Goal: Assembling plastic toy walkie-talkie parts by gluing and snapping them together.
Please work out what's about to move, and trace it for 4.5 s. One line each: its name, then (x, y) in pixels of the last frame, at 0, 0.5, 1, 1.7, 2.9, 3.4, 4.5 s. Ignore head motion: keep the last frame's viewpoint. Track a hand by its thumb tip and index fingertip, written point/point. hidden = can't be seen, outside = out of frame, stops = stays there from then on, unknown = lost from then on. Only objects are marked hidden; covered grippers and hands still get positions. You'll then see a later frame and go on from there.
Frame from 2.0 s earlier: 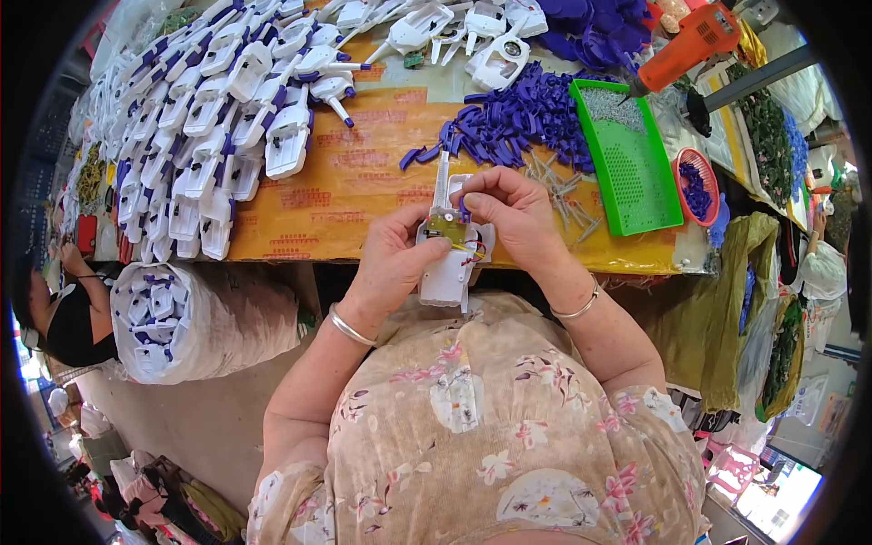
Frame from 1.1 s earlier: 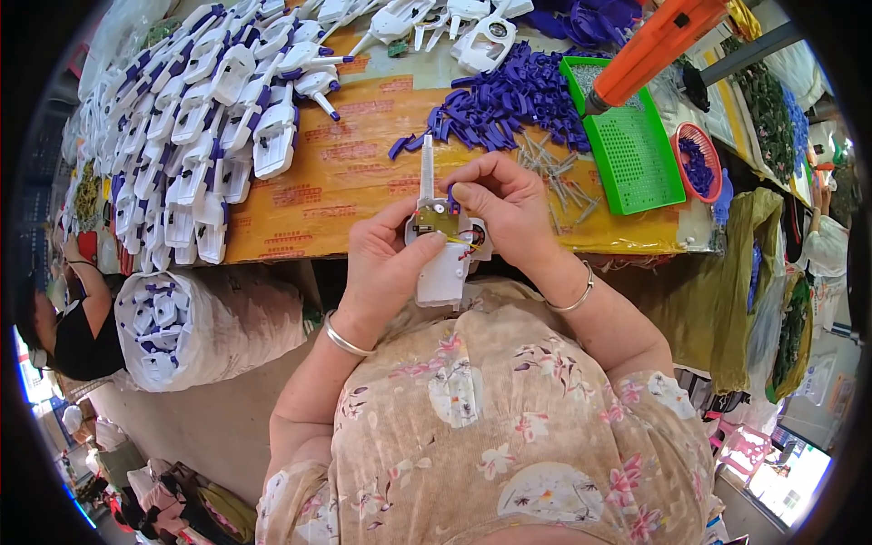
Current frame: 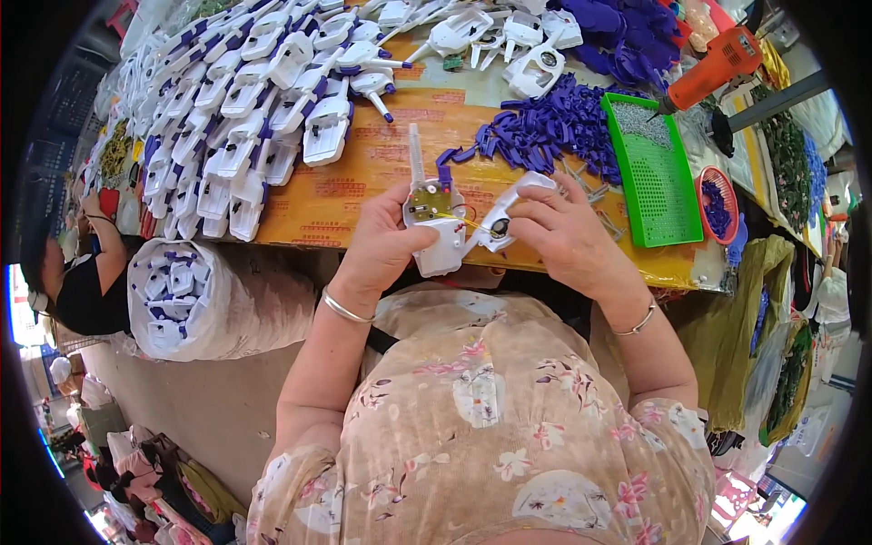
white walkie-talkie back shell with circuit board: (435, 226) (451, 240) (467, 232) (460, 222) (470, 242) (470, 242) (471, 233)
white walkie-talkie front shell with speaker: (512, 213) (536, 253) (523, 198) (480, 275) (493, 221) (503, 223) (474, 228)
small purple knob: (444, 176) (476, 198) (468, 178) (452, 170) (460, 179) (462, 185) (450, 181)
left hand: (436, 234)/(449, 188) (451, 252)/(476, 205) (469, 236)/(482, 196) (464, 221)/(464, 187) (452, 196)/(476, 191) (478, 214)/(481, 199) (470, 224)/(466, 191)
right hand: (531, 236)/(519, 231) (544, 242)/(524, 239) (529, 165)/(499, 171) (473, 294)/(481, 194) (502, 254)/(495, 180) (504, 243)/(509, 169) (463, 259)/(491, 194)

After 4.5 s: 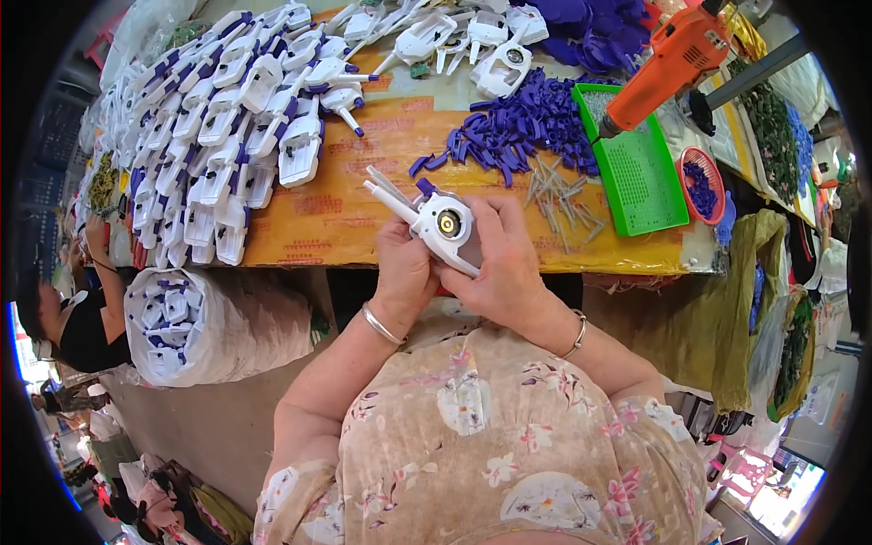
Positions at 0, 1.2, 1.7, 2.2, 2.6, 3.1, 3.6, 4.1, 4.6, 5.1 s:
white walkie-talkie back shell with circuit board: (450, 238) (445, 230) (452, 234) (451, 233) (454, 230) (455, 231) (455, 228) (492, 200) (487, 203) (476, 207)
white walkie-talkie front shell with speaker: (451, 233) (460, 226) (471, 225) (470, 225) (474, 223) (472, 230) (467, 226) (516, 200) (510, 199) (499, 202)
small purple knob: (425, 188) (440, 189) (450, 184) (448, 185) (452, 184) (449, 191) (448, 189) hidden hidden hidden
curved purple side button: (418, 165) (418, 165) (418, 165) (418, 165) (418, 165) (418, 165) (418, 165) (417, 167) (427, 198) (454, 231)
left hand: (449, 230)/(442, 196) (449, 237)/(449, 196) (441, 230)/(442, 191) (441, 220)/(441, 192) (447, 235)/(436, 200) (437, 230)/(438, 219) (436, 226)/(440, 213) (408, 175)/(410, 162) (406, 198)/(417, 190) (438, 223)/(447, 211)
right hand: (444, 264)/(466, 198) (448, 266)/(480, 191) (458, 257)/(471, 198) (453, 258)/(475, 195) (456, 257)/(473, 197) (458, 260)/(471, 202) (458, 260)/(476, 197) (493, 228)/(517, 180) (490, 228)/(511, 183) (480, 233)/(503, 185)

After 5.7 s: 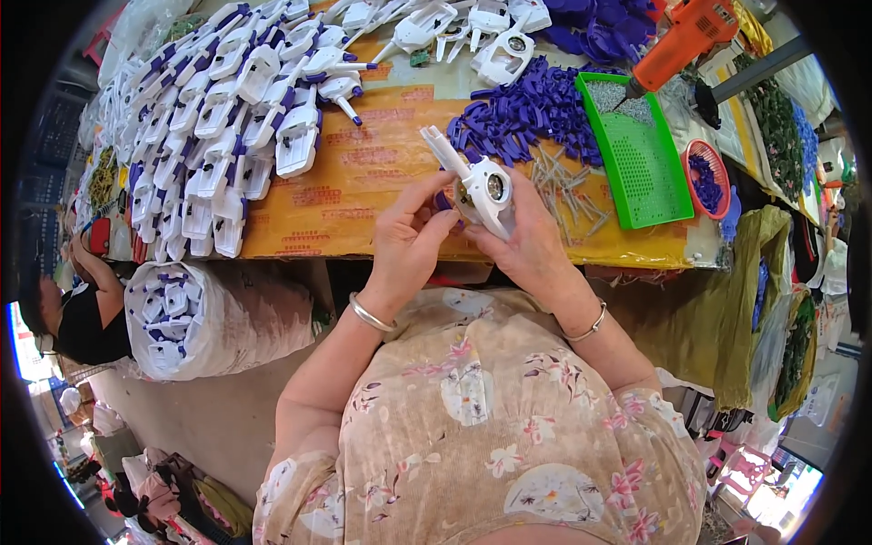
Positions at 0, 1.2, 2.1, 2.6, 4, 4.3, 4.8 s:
white walkie-talkie back shell with circuit board: (470, 203) (475, 204) (477, 202) (481, 210) (470, 223) stops
white walkie-talkie front shell with speaker: (492, 196) (489, 196) (491, 196) (497, 203) (481, 214) (479, 218) (474, 223)
curved purple side button: (443, 202) (458, 198) (458, 195) (460, 202) (449, 219) (449, 224) (442, 228)
left hand: (451, 215)/(457, 186) (466, 207)/(459, 187) (471, 207)/(457, 191) (471, 210)/(457, 198) (463, 231)/(468, 190) (463, 235)/(468, 196) (454, 247)/(469, 188)
right hand: (473, 230)/(506, 168) (476, 230)/(504, 166) (473, 228)/(502, 167) (473, 234)/(501, 172) (472, 245)/(489, 181) (470, 249)/(487, 184) (467, 260)/(500, 193)

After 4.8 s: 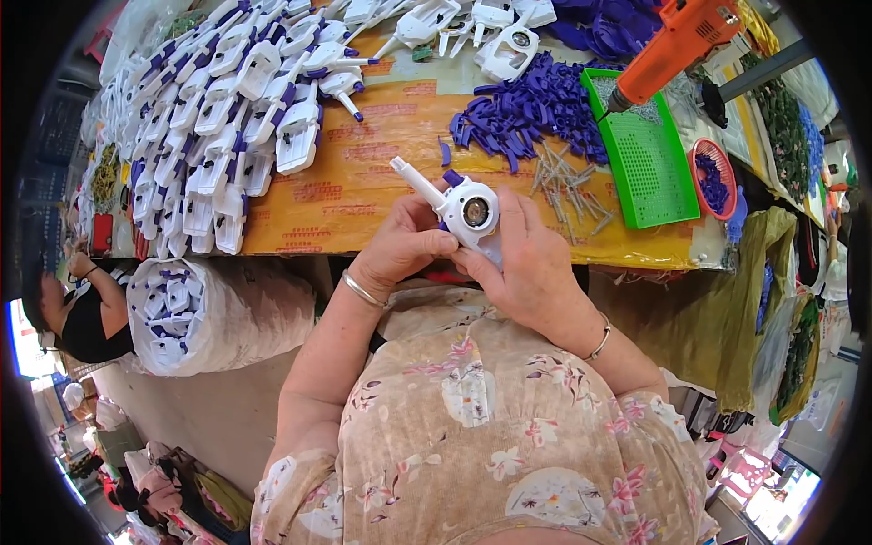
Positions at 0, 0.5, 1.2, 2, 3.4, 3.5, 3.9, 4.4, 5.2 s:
white walkie-talkie back shell with circuit board: (473, 228) (474, 229) (468, 223) (455, 213) (461, 223) (462, 227) (467, 246) (481, 268) (508, 280)
white walkie-talkie front shell with speaker: (477, 221) (478, 222) (470, 219) (456, 209) (470, 222) (471, 226) (472, 248) (484, 269) (511, 281)
small purple knob: (452, 178) (455, 180) (448, 178) (397, 169) (516, 180) (515, 186) (509, 206) (506, 225) (535, 256)
curved purple side button: (444, 226) (445, 227) hidden hidden (459, 191) (458, 196) (446, 220) hidden hidden
left hand: (456, 245)/(472, 185) (460, 247)/(475, 185) (471, 234)/(472, 185) (432, 224)/(433, 177) (458, 267)/(455, 224) (457, 274)/(455, 234) (458, 244)/(450, 192) (487, 209)/(491, 197) (525, 247)/(523, 242)
right hand: (469, 258)/(503, 190) (471, 259)/(504, 190) (468, 259)/(499, 188) (495, 229)/(485, 218) (493, 202)/(483, 185) (495, 203)/(485, 184) (478, 231)/(481, 211) (480, 258)/(479, 229) (498, 281)/(503, 249)

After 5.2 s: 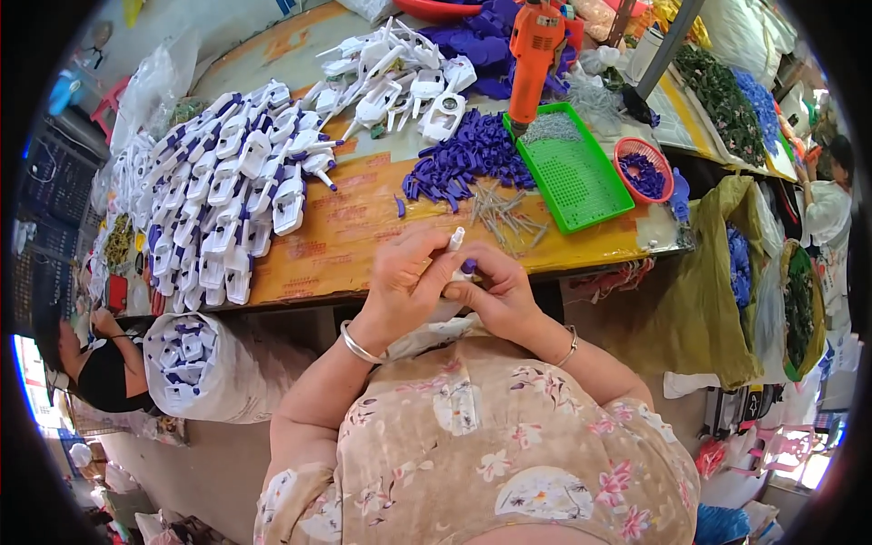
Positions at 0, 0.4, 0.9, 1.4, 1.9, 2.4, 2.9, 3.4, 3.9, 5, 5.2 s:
white walkie-talkie back shell with circuit board: (451, 289) (441, 254) (435, 259) (429, 263) (425, 287) (439, 288) (437, 293) (443, 297) (443, 289) (380, 213) (373, 210)
white walkie-talkie front shell with speaker: (454, 289) (443, 257) (436, 260) (429, 263) (424, 285) (440, 287) (439, 293) (445, 297) (445, 288) (379, 209) (372, 208)
small purple knob: (469, 266) (453, 247) (447, 237) (441, 228) (435, 249) (456, 255) (456, 261) (463, 265) (460, 253) (362, 171) (356, 173)
small purple antenna cap: hidden hidden hidden hidden hidden hidden (452, 219) (452, 220) (452, 220) (329, 160) (323, 161)
left hand: (456, 258)/(452, 253) (435, 236)/(436, 226) (454, 230)/(454, 218) (423, 201)/(428, 199) (417, 219)/(420, 221) (448, 231)/(449, 229) (455, 243)/(450, 242) (463, 245)/(456, 246) (456, 232)/(455, 228) (384, 226)/(384, 198) (374, 219)/(372, 190)
right hand: (446, 293)/(445, 267) (436, 265)/(439, 237) (439, 254)/(436, 220) (641, 162)/(639, 157) (627, 175)/(626, 175) (569, 181)/(564, 173) (458, 212)/(454, 209) (454, 228)/(457, 226) (456, 221)/(453, 223) (402, 221)/(404, 221) (406, 183)/(414, 185)

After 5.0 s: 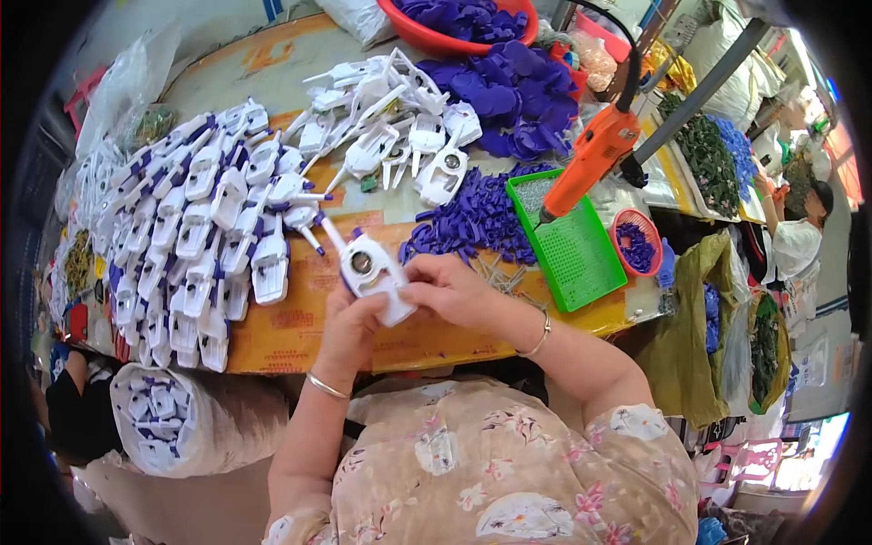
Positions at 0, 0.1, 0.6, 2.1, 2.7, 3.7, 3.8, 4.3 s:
white walkie-talkie back shell with circuit board: (376, 282) (365, 275) (368, 279) (393, 291) (383, 286) (374, 317) (374, 324) (375, 329)
white walkie-talkie front shell with speaker: (375, 278) (364, 272) (367, 275) (390, 280) (384, 279) (374, 326) (374, 332) (375, 337)
small purple knob: (357, 233) (347, 231) (358, 234) (378, 250) (376, 255) (327, 324) (332, 335) (330, 341)
small purple antenna cap: (320, 217) (311, 213) (328, 208) (339, 231) (330, 241) (273, 328) (274, 343) (268, 350)
flat purple faceplate: hidden hidden hidden (408, 290) (399, 295) (376, 337) (379, 342) (380, 350)
left hand: (380, 297)/(379, 264) (367, 287)/(363, 250) (359, 278)/(369, 251) (371, 276)/(376, 246) (400, 292)/(380, 259) (375, 364)/(360, 303) (382, 365)/(364, 304) (387, 378)/(372, 315)
right hand: (402, 295)/(402, 293) (406, 251)/(411, 251) (512, 148)/(514, 143) (405, 319)/(407, 265) (405, 318)/(414, 273) (399, 357)/(399, 314) (401, 357)/(402, 319) (398, 364)/(393, 318)

